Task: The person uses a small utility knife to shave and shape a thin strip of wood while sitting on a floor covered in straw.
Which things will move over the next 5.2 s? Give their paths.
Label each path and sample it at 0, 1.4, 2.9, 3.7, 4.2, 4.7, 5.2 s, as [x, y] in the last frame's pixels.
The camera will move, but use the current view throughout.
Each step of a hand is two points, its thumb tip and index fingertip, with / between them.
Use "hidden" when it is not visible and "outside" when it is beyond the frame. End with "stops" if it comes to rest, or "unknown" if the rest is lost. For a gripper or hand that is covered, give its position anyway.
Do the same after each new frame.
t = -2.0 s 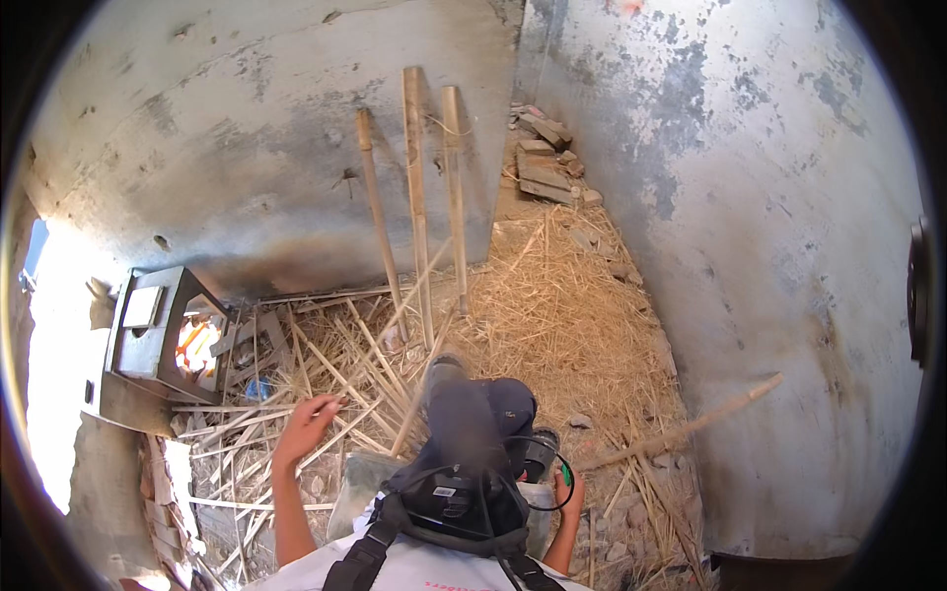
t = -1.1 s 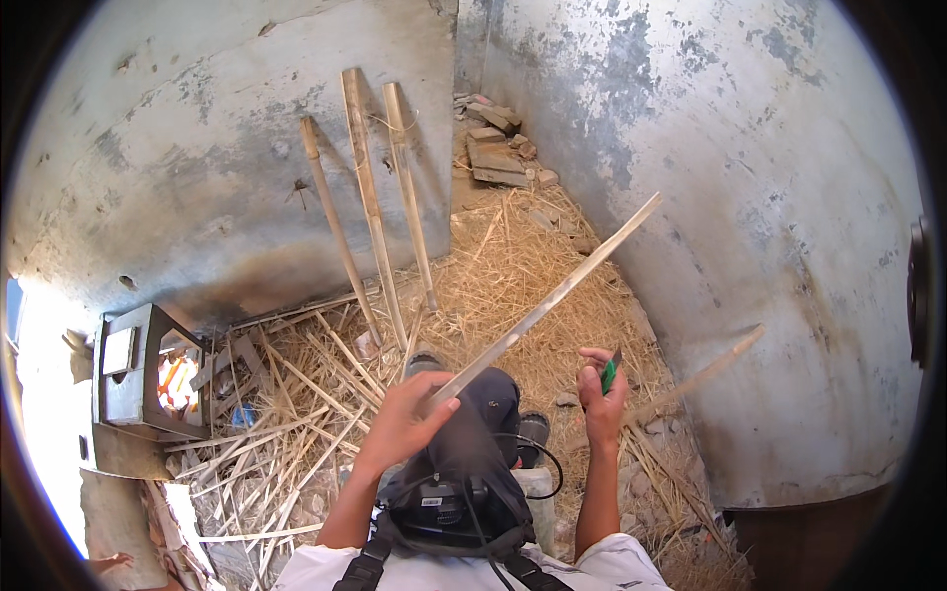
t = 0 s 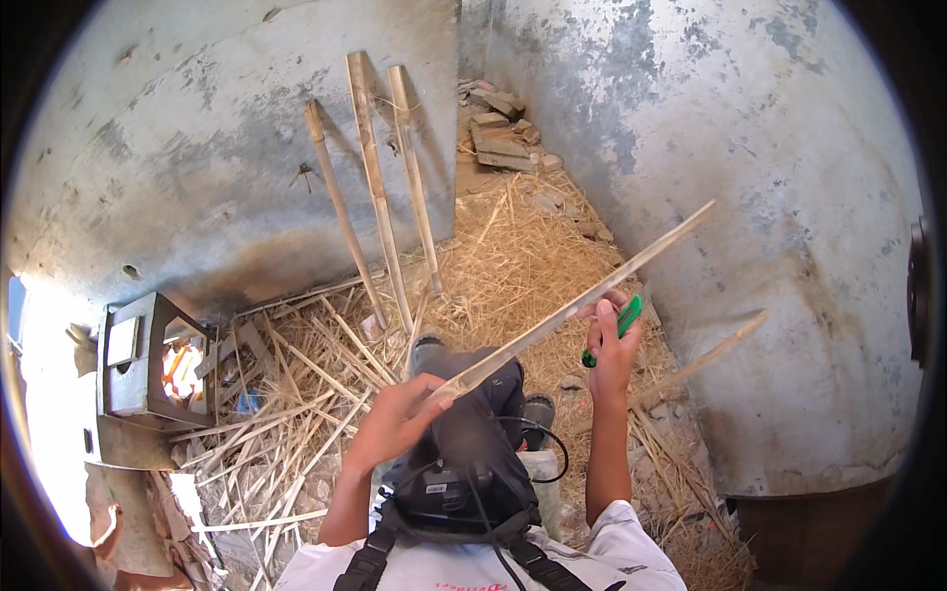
green utility knife: [621, 322] [525, 380] [511, 390] [655, 308] [578, 352] [627, 345] [575, 349]
thin flat bamboo strip: [577, 306] [571, 273] [580, 261] [535, 272] [586, 291] [544, 252] [600, 287]
left hand: [449, 403]/[447, 390] [470, 399]/[460, 402] [466, 398]/[461, 406] [432, 407]/[415, 407] [467, 401]/[441, 397] [440, 387]/[429, 398] [481, 397]/[465, 383]
right hand: [603, 301]/[598, 295] [501, 386]/[518, 367] [488, 396]/[505, 375] [644, 315]/[635, 314] [544, 345]/[539, 344] [599, 336]/[605, 327] [526, 346]/[524, 333]

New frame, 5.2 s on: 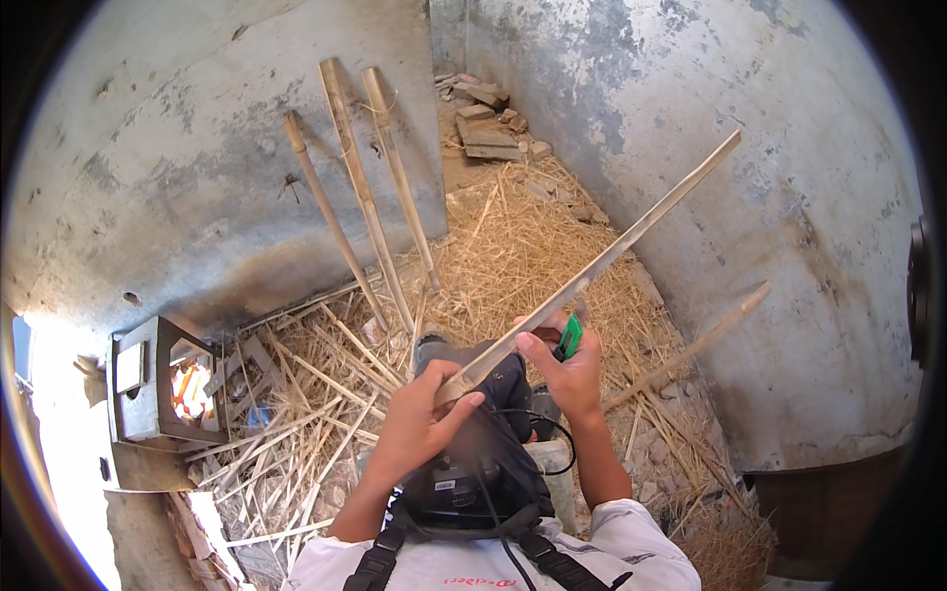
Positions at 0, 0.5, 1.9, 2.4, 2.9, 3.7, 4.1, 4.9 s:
green utility knife: [571, 337] [514, 377] [625, 298] [505, 380] [637, 289] [580, 306] [502, 374] [672, 277]
thin flat bamboo strip: [592, 272] [580, 247] [532, 255] [556, 243] [542, 288] [568, 283] [571, 248] [521, 300]
left hand: [479, 393]/[462, 380] [481, 385]/[472, 374] [449, 394]/[435, 396] [470, 389]/[462, 393] [447, 412]/[441, 423] [451, 396]/[457, 396] [455, 384]/[465, 372] [418, 417]/[422, 412]
right hand: [521, 338]/[518, 325] [493, 385]/[508, 365] [623, 303]/[607, 299] [482, 389]/[498, 368] [626, 274]/[625, 275] [554, 296]/[543, 295] [484, 381]/[501, 363] [669, 264]/[667, 263]

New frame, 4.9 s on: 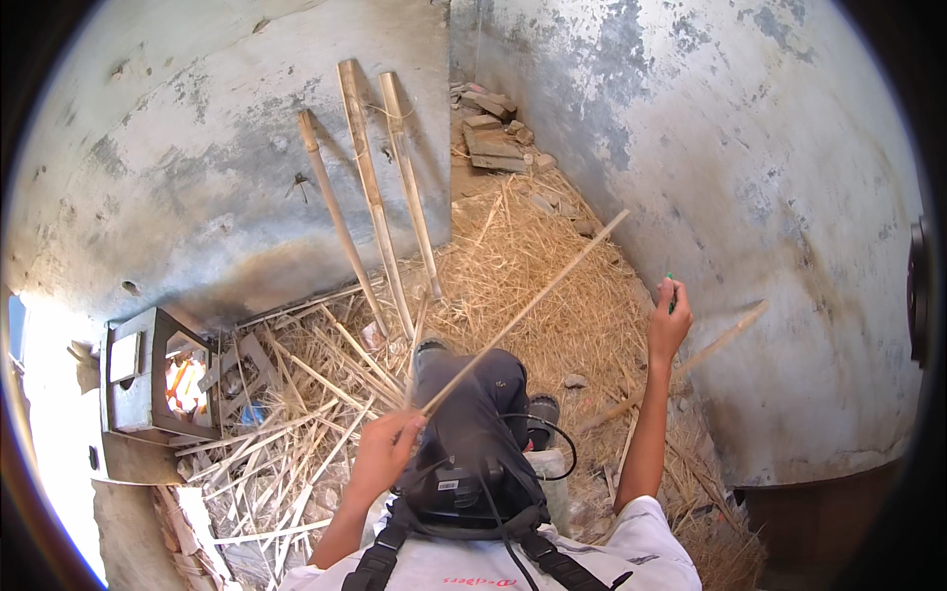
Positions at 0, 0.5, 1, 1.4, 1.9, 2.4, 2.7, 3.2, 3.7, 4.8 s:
green utility knife: [670, 293] [527, 369] [517, 367] [675, 290] [525, 363] [506, 373] [531, 341] [643, 318] [636, 372] [584, 366]
thin flat bamboo strip: [525, 310] [566, 272] [565, 277] [543, 323] [546, 262] [567, 257] [551, 267] [432, 271] [593, 325] [649, 317]
left hand: [421, 421]/[424, 417] [463, 399]/[454, 370] [472, 392]/[465, 369] [431, 428]/[430, 411] [450, 395]/[451, 379] [462, 395]/[465, 378] [450, 402]/[452, 387] [373, 406]/[396, 415] [486, 396]/[481, 386] [568, 391]/[555, 384]
right hand: [668, 279]/[666, 279] [514, 374]/[526, 360] [500, 377]/[514, 361] [681, 277]/[671, 281] [509, 367]/[523, 353] [490, 384]/[508, 365] [518, 340]/[533, 328] [629, 311]/[633, 305] [621, 371]/[623, 359] [620, 369]/[603, 353]

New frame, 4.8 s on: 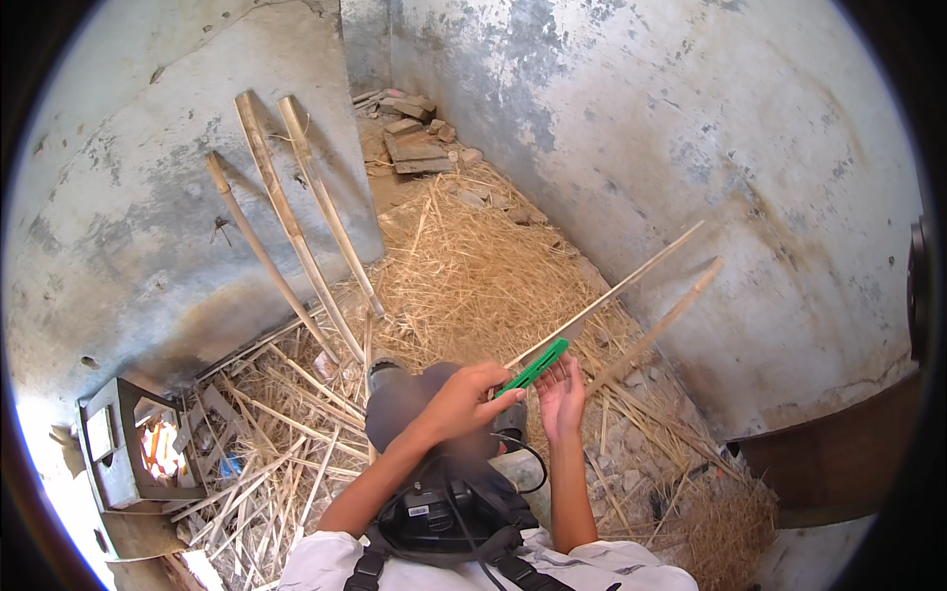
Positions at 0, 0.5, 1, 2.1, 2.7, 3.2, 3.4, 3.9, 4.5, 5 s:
green utility knife: [534, 368] [533, 369] [514, 342] [502, 343] [514, 341] stops
thin flat bamboo strip: [595, 304] [597, 341] [604, 388] [551, 452] [562, 452] [561, 453] [565, 454] [565, 452] [559, 452] [586, 427]
left hand: [521, 397]/[507, 391] [516, 392]/[506, 394] [494, 370]/[491, 372] [489, 367]/[480, 373] stops
right hand: [576, 360]/[555, 346] [575, 359]/[563, 343] [594, 389]/[590, 380] [545, 443]/[539, 444] [551, 442]/[541, 444] [550, 442]/[541, 443] [551, 443]/[541, 443] [549, 442]/[541, 442] [549, 440]/[543, 443] [598, 425]/[591, 425]

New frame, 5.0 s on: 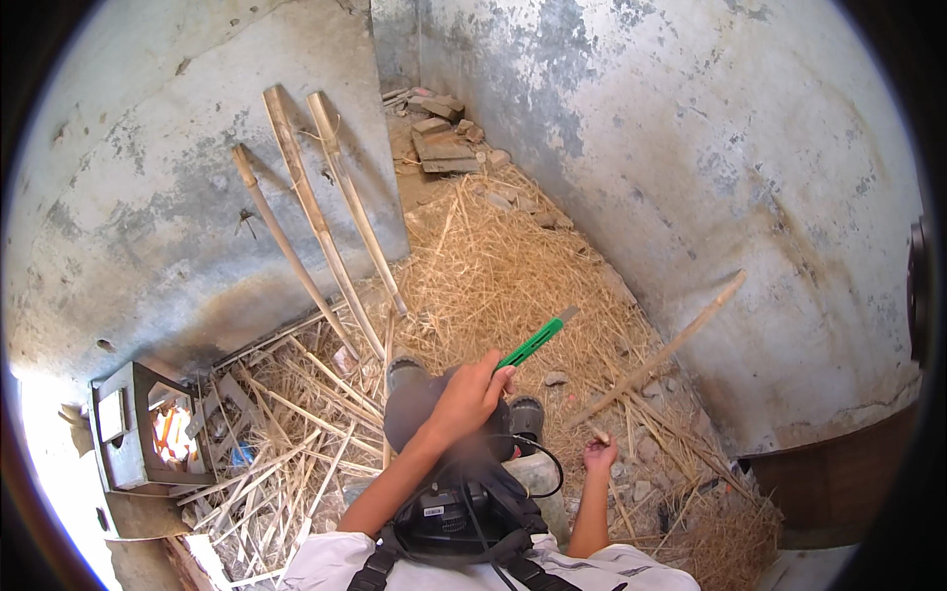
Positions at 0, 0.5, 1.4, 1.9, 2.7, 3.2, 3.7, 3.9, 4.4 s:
thin flat bamboo strip: [599, 434] [686, 447] hidden hidden hidden hidden hidden hidden hidden
right hand: [612, 432]/[605, 432] [701, 440]/[698, 433] [639, 538]/[635, 540] [605, 499]/[606, 501] [525, 457]/[518, 460] [526, 457]/[517, 463] [546, 456]/[530, 463] [541, 463]/[537, 464] [529, 466]/[533, 461]

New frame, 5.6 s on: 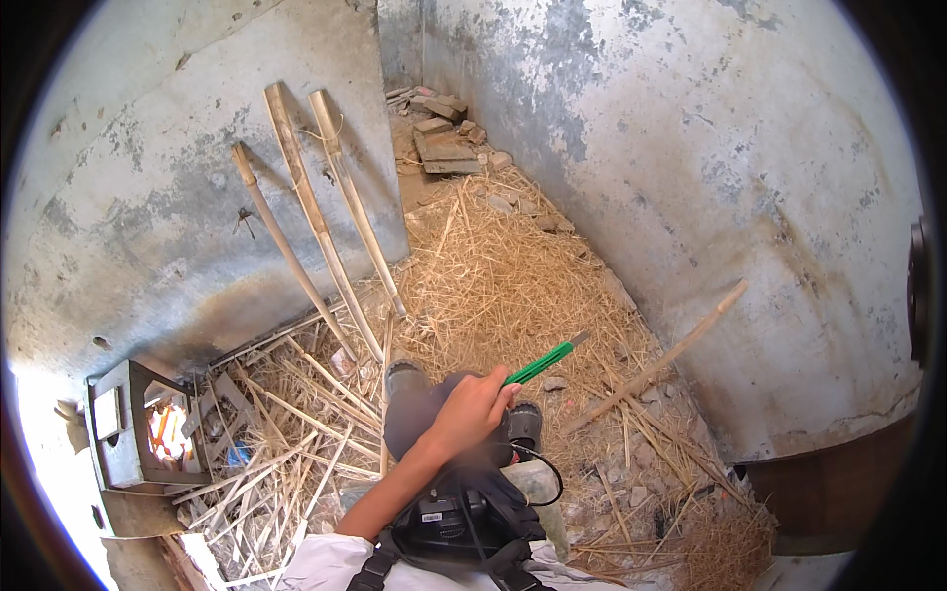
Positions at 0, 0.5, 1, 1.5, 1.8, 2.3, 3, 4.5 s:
green utility knife: [542, 363] [543, 367] [538, 365] [548, 360] [536, 359] [530, 342] [516, 352] [578, 383]
round brown bamboo pole: [290, 256] [290, 256] [290, 256] [290, 256] [290, 256] [290, 256] [290, 256] [348, 228]
left hand: [517, 386]/[505, 391] [518, 388]/[506, 391] [510, 387]/[497, 391] [516, 384]/[508, 388] [510, 385]/[501, 389] [505, 376]/[501, 375] [501, 372]/[497, 368] [352, 289]/[350, 300]
right hand: [574, 555]/[573, 554] [562, 524]/[559, 525] [580, 535]/[577, 535] [559, 505]/[555, 504] [548, 511]/[553, 499] [543, 514]/[552, 494] [507, 374]/[500, 340] [567, 392]/[562, 373]

